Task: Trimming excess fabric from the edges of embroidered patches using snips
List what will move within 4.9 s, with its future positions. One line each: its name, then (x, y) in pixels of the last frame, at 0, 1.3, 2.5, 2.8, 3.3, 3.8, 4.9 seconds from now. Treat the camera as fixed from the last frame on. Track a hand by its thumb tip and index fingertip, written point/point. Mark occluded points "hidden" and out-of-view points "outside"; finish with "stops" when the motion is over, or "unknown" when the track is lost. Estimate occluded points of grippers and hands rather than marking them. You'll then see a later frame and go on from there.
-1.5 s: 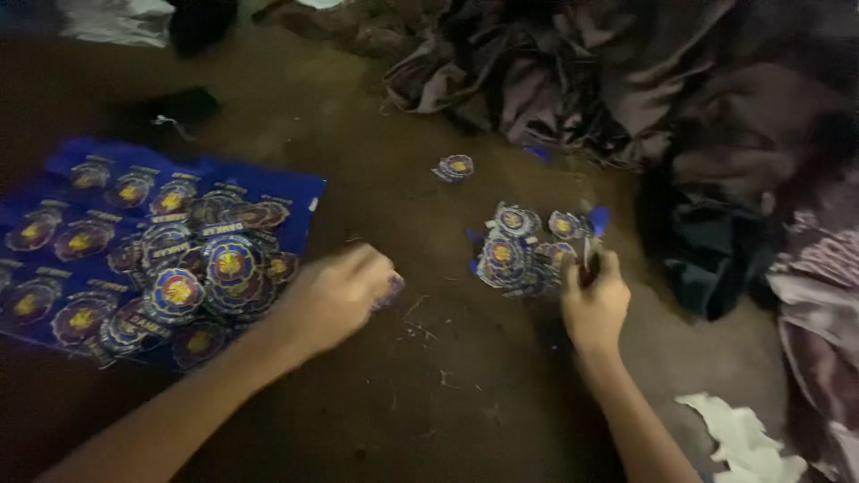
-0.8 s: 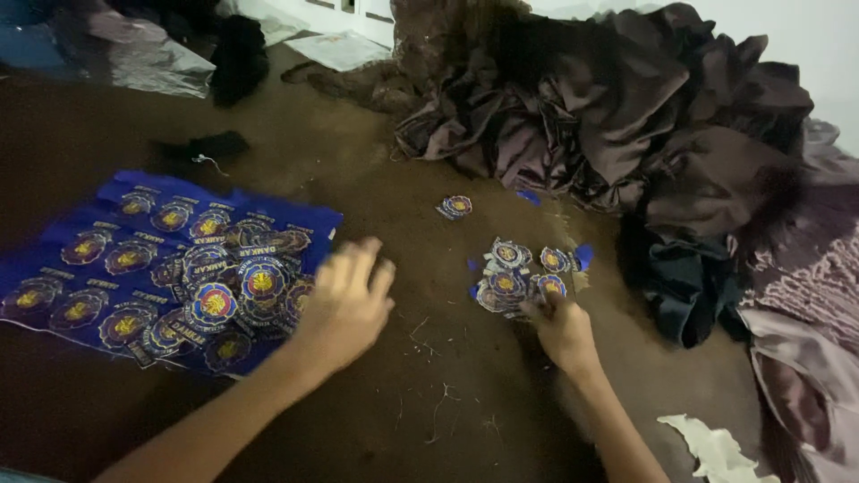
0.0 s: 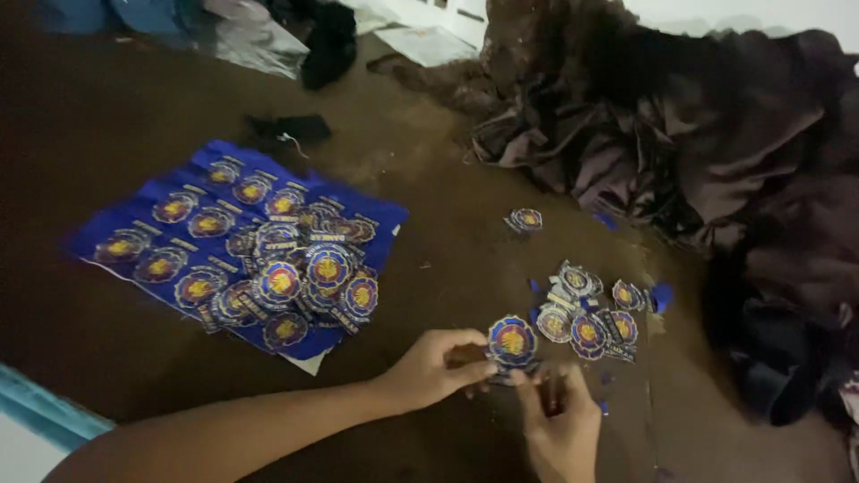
round blue and red embroidered DAMKAR patch: (511, 346) (500, 337) (498, 333) (488, 341) (488, 336) (494, 346) (495, 335)
small metal thread snips: (550, 386) (516, 363) (514, 365) (509, 371) (510, 375) (508, 379) (504, 383)
left hand: (491, 374)/(498, 364) (485, 360)/(495, 348) (484, 363)/(490, 348) (487, 364)/(493, 350) (479, 354)/(491, 363) (483, 364)/(491, 376) (480, 350)/(473, 363)
right hand: (516, 380)/(536, 390) (519, 379)/(530, 366) (521, 380)/(532, 367) (516, 383)/(530, 374) (505, 397)/(519, 380) (509, 397)/(521, 387) (512, 396)/(519, 386)

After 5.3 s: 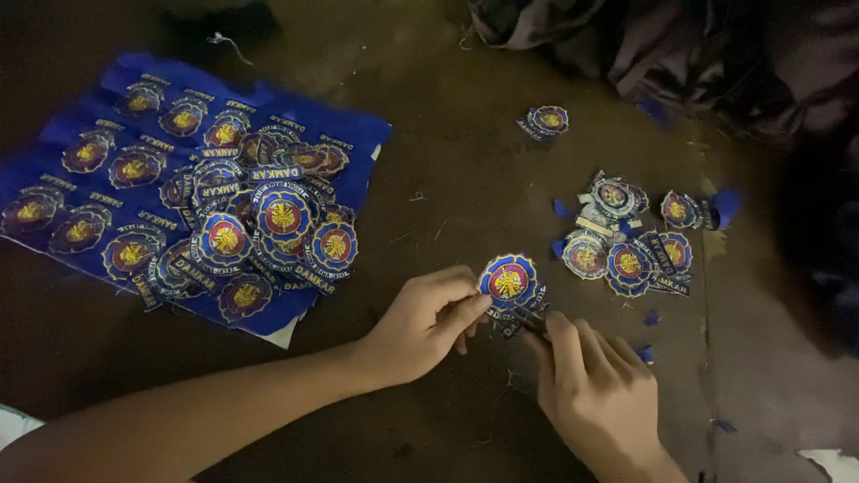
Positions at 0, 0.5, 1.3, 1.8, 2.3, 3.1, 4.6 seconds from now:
round blue and red embroidered DAMKAR patch: (510, 287) (512, 288) (511, 294) (511, 295) (511, 294) (510, 297) (511, 307)
small metal thread snips: (532, 321) (530, 320) (527, 328) (527, 331) (527, 332) (520, 332) (576, 341)
left hand: (487, 305)/(484, 322) (487, 307)/(475, 327) (485, 307)/(477, 328) (484, 311)/(478, 332) (485, 310)/(481, 331) (484, 316)/(475, 328) (486, 319)/(472, 336)
right hand: (542, 330)/(555, 326) (538, 337)/(555, 323) (535, 341)/(549, 326) (530, 344)/(546, 328) (533, 343)/(549, 328) (520, 351)/(536, 335) (535, 340)/(547, 336)

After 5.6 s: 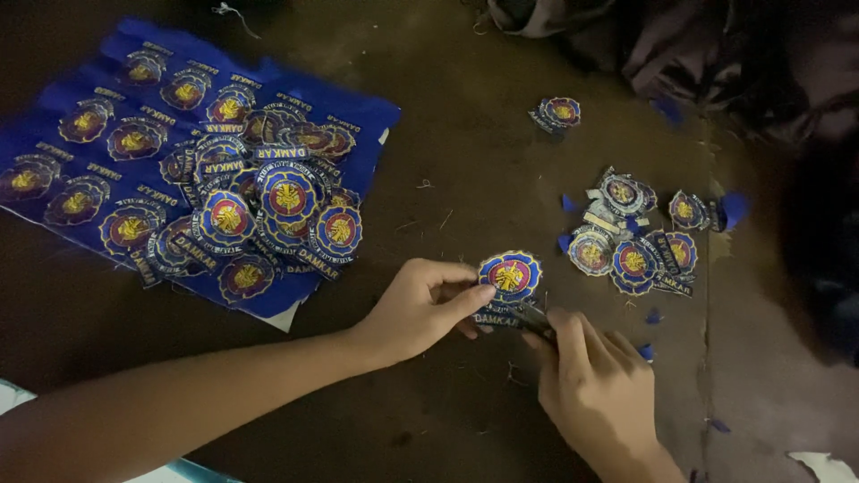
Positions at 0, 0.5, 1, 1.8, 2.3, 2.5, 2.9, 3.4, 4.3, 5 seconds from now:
round blue and red embroidered DAMKAR patch: (509, 283) (507, 281) (511, 289) (514, 298) (512, 288) (510, 277) (518, 280) (517, 283) (520, 281) (528, 284)
left hand: (491, 299)/(499, 307) (496, 311)/(503, 298) (498, 333)/(510, 305) (499, 335)/(509, 309) (494, 331)/(511, 301) (495, 325)/(508, 298) (495, 318)/(506, 303) (496, 316)/(514, 300) stops

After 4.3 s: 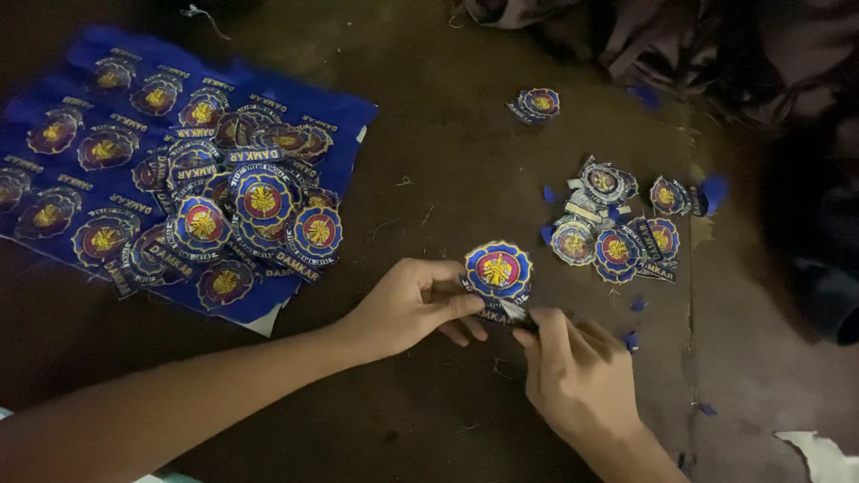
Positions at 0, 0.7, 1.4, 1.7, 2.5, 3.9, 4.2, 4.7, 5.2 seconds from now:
round blue and red embroidered DAMKAR patch: (498, 276) (506, 278) (502, 283) (498, 282) (495, 283) (495, 286) (494, 289) (486, 303) (490, 303)
left hand: (479, 309)/(491, 300) (482, 311)/(490, 303) (477, 310)/(484, 305) (475, 309)/(486, 303) (476, 311)/(481, 309) (471, 313)/(488, 301) (477, 324)/(482, 302) (470, 303)/(464, 316) (470, 314)/(483, 298)
right hand: (527, 327)/(537, 320) (529, 316)/(548, 317) (528, 323)/(543, 321) (526, 325)/(541, 322) (522, 329)/(537, 322) (522, 325)/(531, 324) (523, 335)/(541, 316) (515, 343)/(528, 324) (522, 345)/(539, 324)

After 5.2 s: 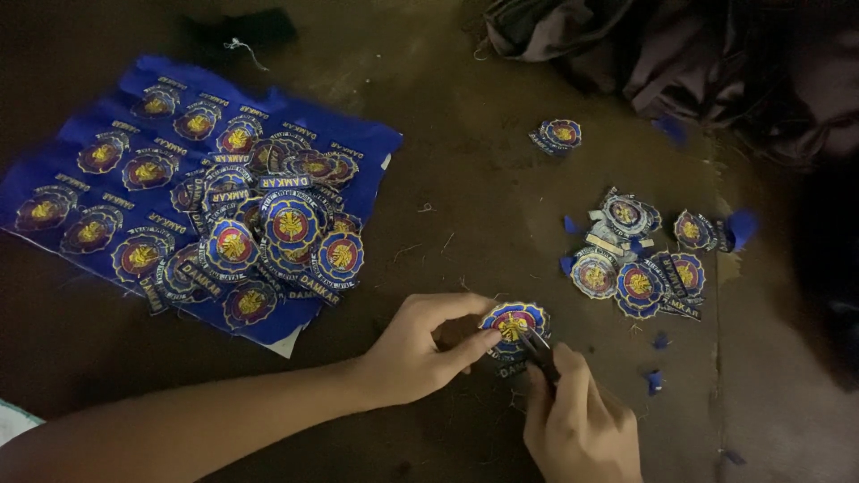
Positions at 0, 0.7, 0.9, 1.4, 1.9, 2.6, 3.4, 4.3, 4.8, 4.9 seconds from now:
round blue and red embroidered DAMKAR patch: (513, 331) (515, 339) (513, 339) (515, 333) (516, 331) (501, 337) (492, 346) stops
left hand: (492, 342)/(505, 326) (498, 354)/(515, 337) (496, 348)/(510, 336) (503, 352)/(495, 349) (500, 346)/(508, 333) (492, 335)/(500, 331) (488, 336)/(494, 344) (491, 339)/(498, 347) stops
right hand: (543, 374)/(561, 354) (537, 371)/(555, 348) (548, 368)/(556, 352) (534, 370)/(549, 355) (546, 359)/(563, 347) (545, 354)/(563, 337) (534, 362)/(549, 346) (531, 362)/(546, 359) (530, 363)/(547, 365) (534, 363)/(545, 369)

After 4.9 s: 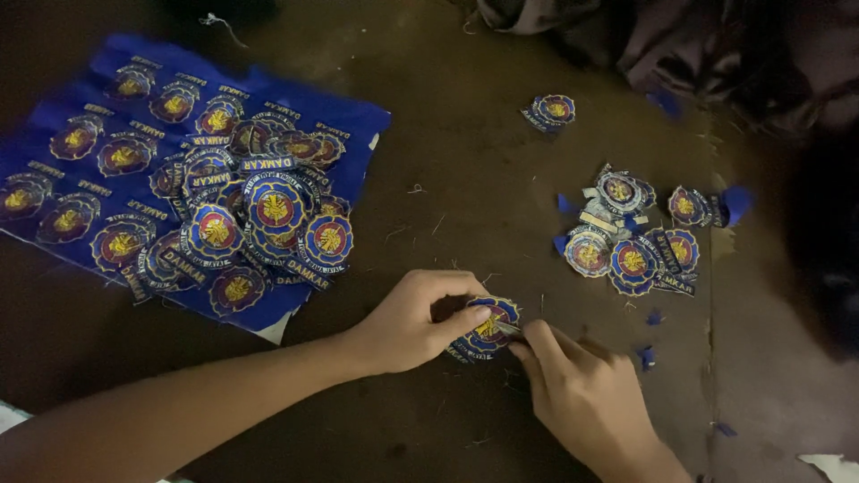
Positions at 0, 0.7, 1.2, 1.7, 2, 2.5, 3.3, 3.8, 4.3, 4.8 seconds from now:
round blue and red embroidered DAMKAR patch: (487, 327) (480, 292) (482, 306) (483, 312) (484, 317) (486, 320) (487, 317) (491, 326) (479, 298) (479, 290)
small metal thread snips: (514, 334) (537, 315) (526, 315) (522, 324) (521, 323) (522, 322) (523, 325) (522, 332) (552, 310) (526, 322)
left hand: (485, 317)/(490, 323) (480, 312)/(484, 278) (484, 326)/(501, 291) (486, 332)/(499, 301) (486, 338)/(499, 301) (499, 347)/(502, 306) (493, 339)/(490, 307) (495, 347)/(495, 320) (478, 312)/(482, 307) (467, 280)/(473, 303)
right hand: (524, 342)/(535, 348) (532, 336)/(549, 319) (531, 332)/(546, 326) (528, 336)/(540, 331) (526, 336)/(543, 328) (526, 340)/(546, 321) (524, 343)/(537, 328) (527, 343)/(533, 336) (555, 332)/(557, 320) (526, 343)/(541, 331)

